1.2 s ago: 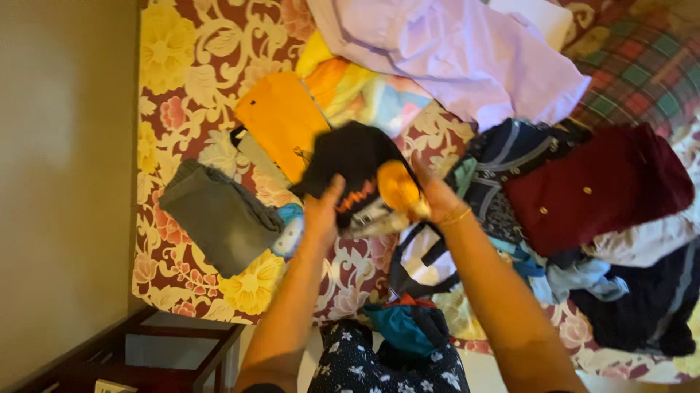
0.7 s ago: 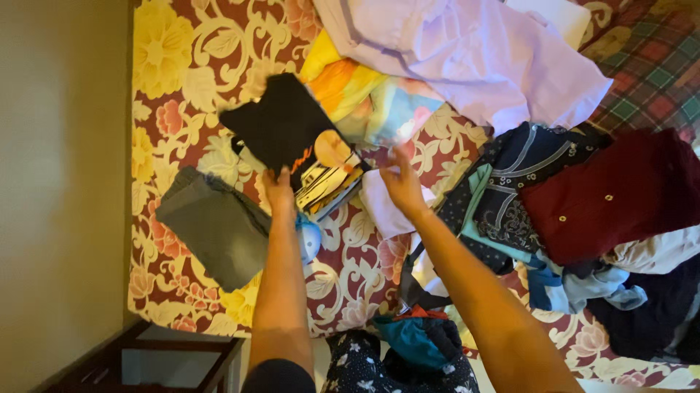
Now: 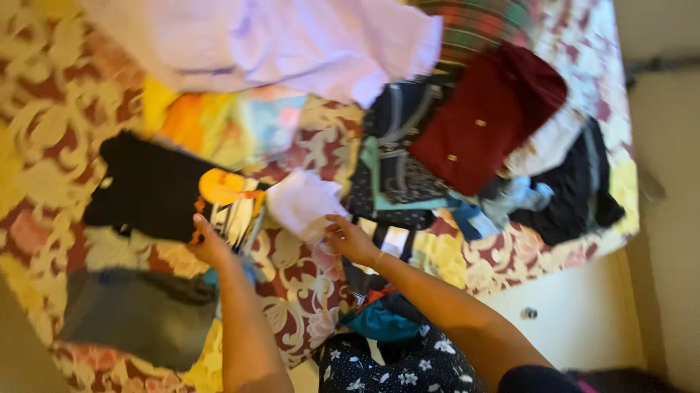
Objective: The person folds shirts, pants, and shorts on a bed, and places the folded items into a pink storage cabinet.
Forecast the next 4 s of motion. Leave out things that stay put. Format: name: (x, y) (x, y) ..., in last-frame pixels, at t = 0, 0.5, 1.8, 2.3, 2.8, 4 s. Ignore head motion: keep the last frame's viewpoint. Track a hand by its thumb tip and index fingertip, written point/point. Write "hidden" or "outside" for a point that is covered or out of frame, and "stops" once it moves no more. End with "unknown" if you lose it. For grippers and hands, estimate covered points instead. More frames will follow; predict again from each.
black T-shirt with orange car print: (170, 194) (181, 179) (656, 347) outside outside outside
stack of folded shirts: (247, 224) (411, 234) outside outside outside outside
left hand: (198, 220)/(201, 232) (219, 211)/(220, 208) (586, 344)/(571, 300) outside/(638, 368) outside outside
right hand: (331, 237)/(327, 219) (363, 234)/(358, 223) outside outside outside outside

